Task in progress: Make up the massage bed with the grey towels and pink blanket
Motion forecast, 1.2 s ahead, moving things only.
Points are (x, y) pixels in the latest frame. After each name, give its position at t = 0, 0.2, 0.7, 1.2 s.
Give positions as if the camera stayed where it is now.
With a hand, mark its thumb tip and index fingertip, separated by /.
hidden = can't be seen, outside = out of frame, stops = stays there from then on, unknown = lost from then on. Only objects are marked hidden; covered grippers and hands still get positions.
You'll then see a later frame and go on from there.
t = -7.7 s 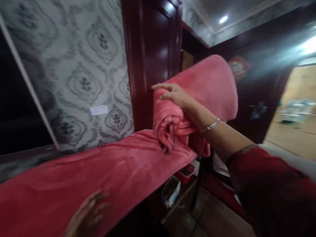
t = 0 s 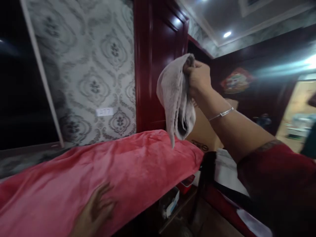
plain grey towel: (175, 99) (135, 140) (108, 168) (118, 203)
left hand: (121, 201)/(113, 181) (136, 187)/(119, 161) (88, 146)/(92, 144) (85, 170)/(82, 175)
right hand: (180, 66)/(172, 73) (142, 99)/(141, 103) (123, 120)/(125, 120) (133, 172)/(129, 172)

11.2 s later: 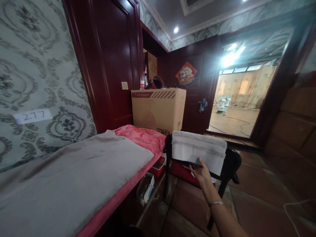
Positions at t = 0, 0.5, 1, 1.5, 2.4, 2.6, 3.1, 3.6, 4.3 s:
grey towel with woven band: (198, 150) (195, 131) (151, 174) outside outside outside outside outside outside
right hand: (198, 157)/(197, 160) (200, 130)/(201, 131) unknown

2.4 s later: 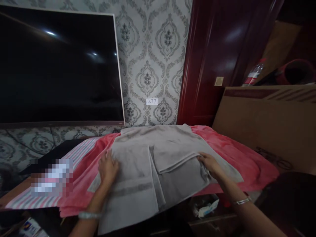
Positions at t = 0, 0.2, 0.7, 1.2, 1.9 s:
grey towel with woven band: (151, 181) (152, 186) (158, 184) (159, 182) (156, 176)
left hand: (119, 160)/(117, 152) (159, 185)/(161, 174) (164, 197)/(168, 181) (156, 194)/(164, 185) (158, 192)/(164, 190)
right hand: (197, 156)/(195, 156) (194, 165)/(190, 166) (206, 171)/(201, 171) (180, 171)/(174, 163) (200, 173)/(197, 167)

